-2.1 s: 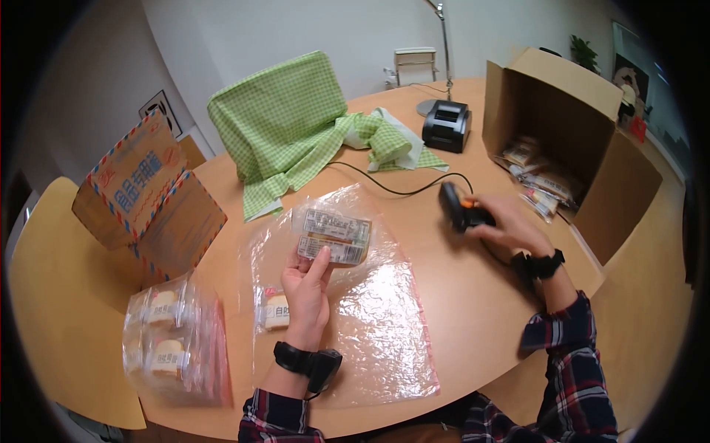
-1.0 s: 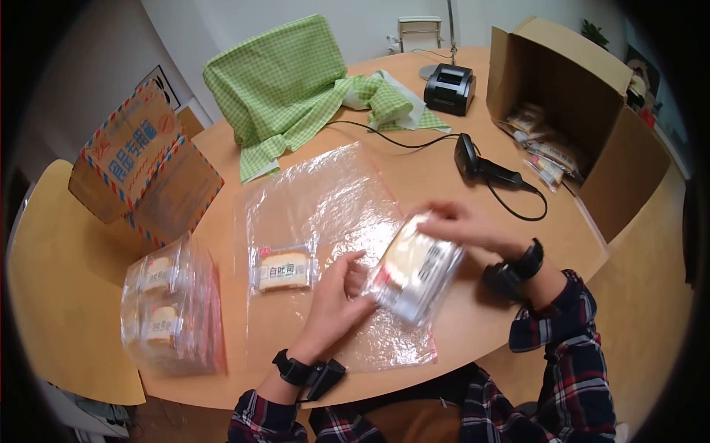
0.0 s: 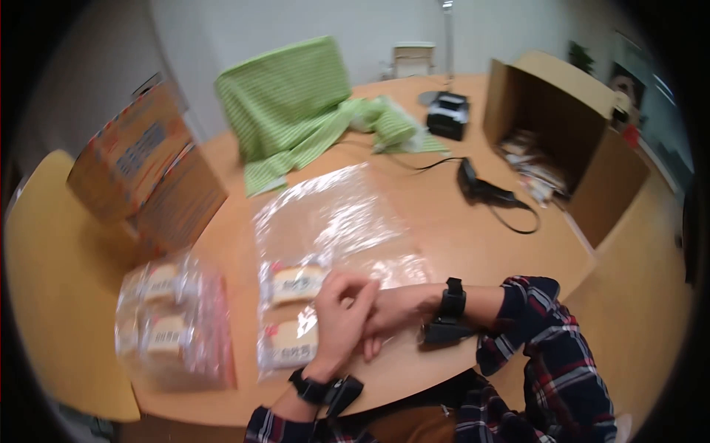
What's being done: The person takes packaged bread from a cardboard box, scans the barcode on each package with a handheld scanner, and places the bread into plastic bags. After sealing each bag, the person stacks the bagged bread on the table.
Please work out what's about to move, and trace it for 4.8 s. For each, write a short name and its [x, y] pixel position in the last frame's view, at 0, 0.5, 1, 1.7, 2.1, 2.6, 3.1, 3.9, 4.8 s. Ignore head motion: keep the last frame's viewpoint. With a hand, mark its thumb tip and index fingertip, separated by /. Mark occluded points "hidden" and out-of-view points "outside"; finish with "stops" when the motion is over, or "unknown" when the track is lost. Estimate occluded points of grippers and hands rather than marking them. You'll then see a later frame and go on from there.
black handheld barcode scanner: [478, 187] [478, 187] [478, 187] [478, 187] [478, 187] [444, 245] [481, 187] [492, 181] [492, 181]
packaged bread slice: hidden hidden hidden [520, 122] [417, 231] [360, 209] [408, 237] [472, 262] [362, 270]
clear plastic zip bag: [346, 308] [365, 303] [365, 303] [365, 303] [365, 303] [365, 303] [365, 303] [362, 305] [355, 306]
left hand: [373, 289]/[369, 287] [383, 340]/[368, 293] [366, 331]/[358, 286] [398, 297]/[382, 247] [409, 221]/[404, 214] [345, 216]/[341, 205] [398, 254]/[396, 246] [393, 314]/[386, 310] [412, 352]/[420, 303]
right hand: [349, 333]/[345, 331] [516, 145]/[523, 135] [537, 143]/[538, 140] [534, 116]/[533, 114] [467, 190]/[472, 164] [466, 267]/[445, 237] [486, 205]/[486, 184] [470, 224]/[469, 233] [483, 146]/[484, 145]

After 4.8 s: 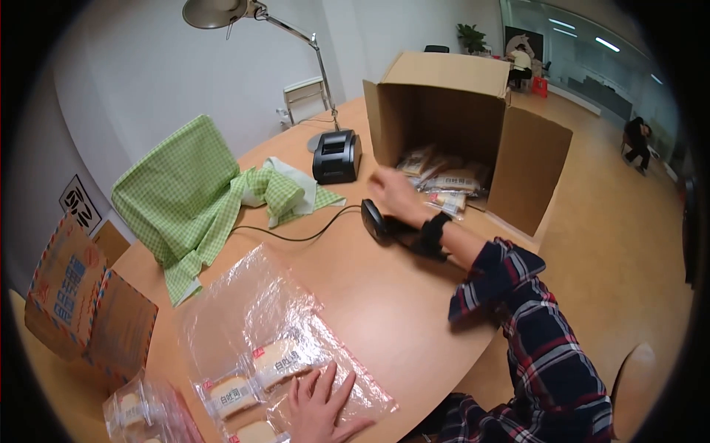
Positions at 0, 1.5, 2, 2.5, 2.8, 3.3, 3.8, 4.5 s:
black handheld barcode scanner: [382, 225] [355, 300] [379, 236] [389, 227] stops
packaged bread slice: [232, 394] [232, 394] [232, 394] [232, 394] [232, 394] [232, 394] [232, 394] [132, 409]
packaged bread slice: [255, 434] [255, 434] [255, 434] [255, 434] [255, 434] [255, 434] [255, 434] outside
packaged bread slice: [282, 358] [282, 358] [282, 358] [282, 358] [282, 358] [282, 358] [282, 358] [145, 371]
packaged bread slice: hidden [265, 305] [302, 339] [368, 340] [377, 318] [334, 403] [334, 403] outside
clear plastic zip bag: [294, 388] [294, 388] [294, 388] [294, 388] [290, 392] [281, 401] [288, 402] [172, 417]
left hand: [362, 417]/[349, 376] [254, 324]/[248, 313] [293, 352]/[290, 345] [333, 384]/[318, 362] [316, 389]/[310, 390] [320, 397]/[314, 394] [302, 427]/[278, 406] outside/[117, 434]
right hand: [371, 186]/[373, 183] [385, 312]/[358, 290] [393, 250]/[387, 227] [352, 306]/[355, 310] [365, 285]/[368, 289] [334, 390]/[344, 390] [328, 350]/[359, 337] [160, 380]/[172, 377]

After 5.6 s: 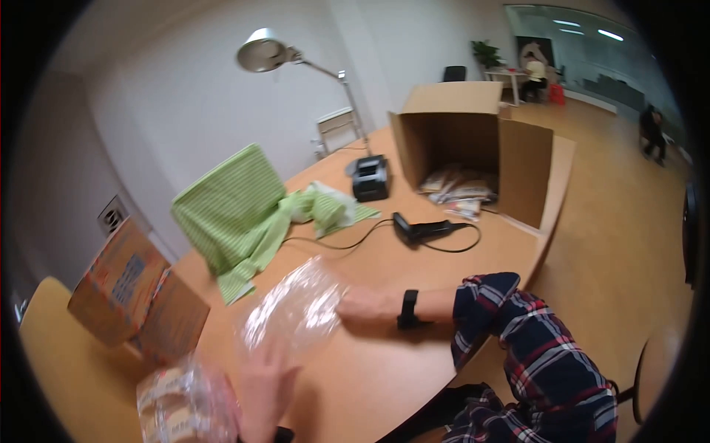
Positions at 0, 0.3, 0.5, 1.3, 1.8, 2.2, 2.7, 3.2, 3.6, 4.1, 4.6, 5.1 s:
black handheld barcode scanner: [415, 230] [415, 230] [415, 230] [415, 230] [403, 237] [368, 335] [406, 236] stops
packaged bread slice with green mark: hidden hidden hidden [369, 268] [310, 324] [309, 323] [329, 318] [384, 306] [392, 280] [382, 295] [294, 346] [294, 332]
clear plastic zip bag: [294, 308] [313, 315] [306, 317] [330, 348] [330, 348] [330, 348] [330, 348] [330, 348] [329, 343] [316, 345] [325, 350] [340, 348]
left hand: [297, 370]/[283, 344] [323, 339]/[321, 335] [293, 320]/[292, 320] [360, 303]/[344, 285] [314, 337]/[306, 327] [302, 337]/[300, 319] [321, 339]/[317, 333] [358, 349]/[350, 337] [356, 361]/[346, 358] [341, 361]/[337, 361] [366, 371]/[362, 369] [325, 368]/[308, 360]
right hand: [348, 315]/[353, 313] [387, 279]/[390, 280] [423, 186]/[421, 182] [378, 250]/[374, 250] [418, 250]/[408, 231] [396, 338]/[368, 327] [418, 245]/[411, 230] [383, 285]/[382, 288] [395, 257]/[398, 261] [389, 270]/[391, 275] [325, 339]/[327, 338] [314, 327]/[320, 328]

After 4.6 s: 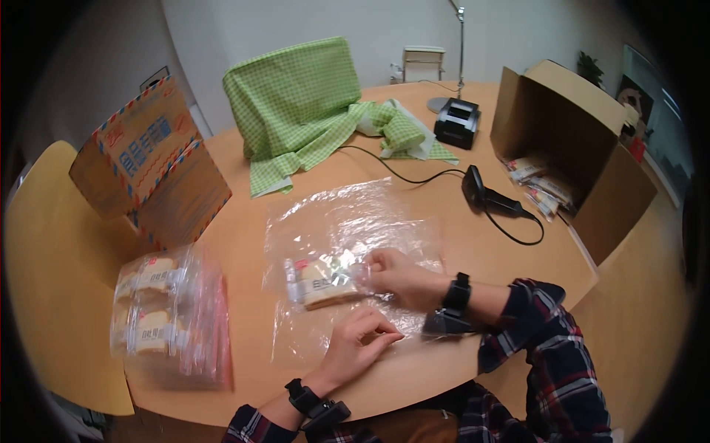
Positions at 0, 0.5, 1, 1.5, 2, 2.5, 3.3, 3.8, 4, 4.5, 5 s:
black handheld barcode scanner: [485, 196] [485, 196] [485, 196] [485, 196] [485, 196] [482, 196] [469, 202] [485, 191] stops
packaged bread slice with green mark: [327, 279] [328, 260] [299, 271] stops
packaged bread slice: hidden hidden [543, 165] [535, 164] [528, 163] [395, 233] [384, 272] [418, 281] [456, 236] [370, 310] [296, 331]
clear plastic zip bag: [353, 290] [367, 292] [353, 295] [353, 295] [353, 295] [353, 295] [353, 295] [353, 295] [349, 296] [341, 298] [357, 301]
left hand: [395, 336]/[392, 333] [347, 313]/[330, 297] [340, 336]/[328, 294] [339, 329]/[320, 295] [400, 267]/[362, 204] [365, 245]/[359, 239] [353, 284]/[349, 276] [378, 308]/[372, 300] [380, 314]/[372, 312] [374, 308]/[371, 306] [386, 328]/[378, 300]
right hand: [360, 278]/[361, 277] [352, 259]/[357, 262] [371, 252]/[370, 256] [529, 181]/[529, 182] [527, 161]/[526, 157] [496, 215]/[498, 195] [489, 222]/[481, 196] [432, 264]/[422, 253] [472, 215]/[466, 212] [384, 305]/[378, 298] [459, 206]/[458, 208]

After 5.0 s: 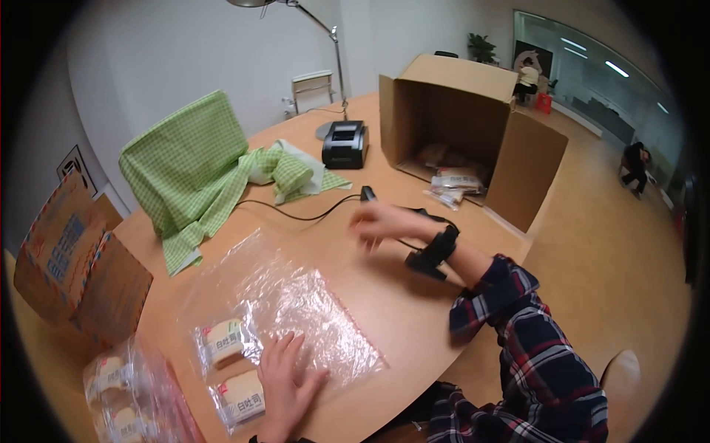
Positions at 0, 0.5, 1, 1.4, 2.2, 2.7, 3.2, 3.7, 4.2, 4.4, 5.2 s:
black handheld barcode scanner: [374, 202] [374, 202] [374, 202] [356, 232] [382, 207] [389, 209] [389, 209] [389, 209] [389, 209] [389, 209] [383, 209]
packaged bread slice: [457, 179] [434, 159] [303, 310] [271, 298] [307, 311] [348, 282] [335, 317] [272, 308] stops
packaged bread slice: [446, 197] [446, 197] [446, 197] [446, 197] [446, 197] [446, 197] [446, 197] [446, 197] [448, 186] [441, 175] [256, 308]
clear plastic zip bag: [291, 349] [291, 349] [291, 349] [291, 349] [291, 349] [291, 349] [276, 351] [282, 349] stops
left hand: [319, 371]/[301, 348] [336, 374]/[299, 329] [289, 320]/[283, 310] [260, 315]/[251, 303] [294, 351]/[303, 349] [315, 356]/[305, 353] [302, 356]/[297, 354] [336, 379]/[305, 340] [336, 370]/[303, 334] [335, 368]/[302, 332] [258, 322]/[243, 303]
right hand: [353, 234]/[355, 235] [456, 167]/[456, 163] [366, 231]/[366, 215] [377, 249]/[361, 223] [395, 215]/[387, 195] [363, 253]/[354, 254] [335, 288]/[330, 289] [296, 282]/[297, 273] [451, 201]/[450, 198] [451, 184]/[447, 182] [394, 227]/[389, 201]

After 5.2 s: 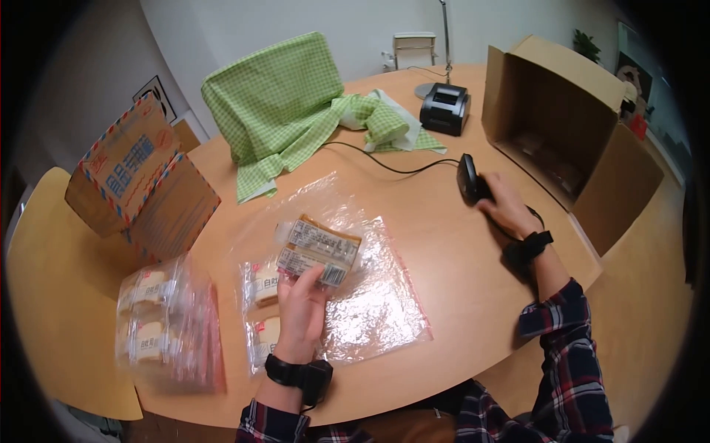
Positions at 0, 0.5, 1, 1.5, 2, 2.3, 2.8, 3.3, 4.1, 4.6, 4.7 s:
black handheld barcode scanner: [475, 184] [403, 287] [477, 188] [485, 201] stops
packaged bread slice with green mark: [264, 282] [264, 282] [264, 282] [264, 282] [264, 282] [264, 282] [264, 282] [243, 285] [127, 294] hidden hidden
packaged bread slice: [266, 341] [266, 341] [266, 341] [266, 341] [266, 341] [266, 341] [266, 341] [236, 357] [119, 347] [119, 347] hidden
packaged bread slice: [338, 256] [338, 256] [338, 256] [338, 256] [338, 256] [338, 256] [338, 256] [300, 245] [140, 291] stops
packaged bread slice: [321, 251] [325, 243] [373, 294] [429, 247] [383, 300] [365, 328] [365, 328] [315, 329] [145, 348] stops
clear plastic zip bag: [335, 299] [335, 299] [335, 299] [333, 298] [320, 300] [321, 306] [320, 307] [277, 306] [155, 314] stops
clear plastic zip bag: [288, 216] [288, 216] [288, 216] [288, 216] [288, 216] [288, 216] [288, 216] [288, 216] [288, 216] [308, 244] [309, 243]
left hand: [318, 267]/[308, 244] [318, 259]/[314, 239] [383, 310]/[384, 295] [373, 309]/[366, 299] [364, 297]/[361, 292] [338, 295]/[310, 264] [268, 320]/[242, 304] [208, 317]/[198, 300] [108, 332]/[105, 330] [314, 307]/[312, 283] [325, 297]/[327, 278]
right hand: [480, 205]/[482, 177] [431, 304]/[407, 278] [490, 206]/[483, 184] [441, 221]/[439, 224] [404, 276]/[396, 275] [399, 258]/[402, 257] [390, 275]/[411, 255] [333, 213]/[349, 214] [188, 302]/[193, 286] [368, 258]/[369, 256] [374, 263]/[378, 259]

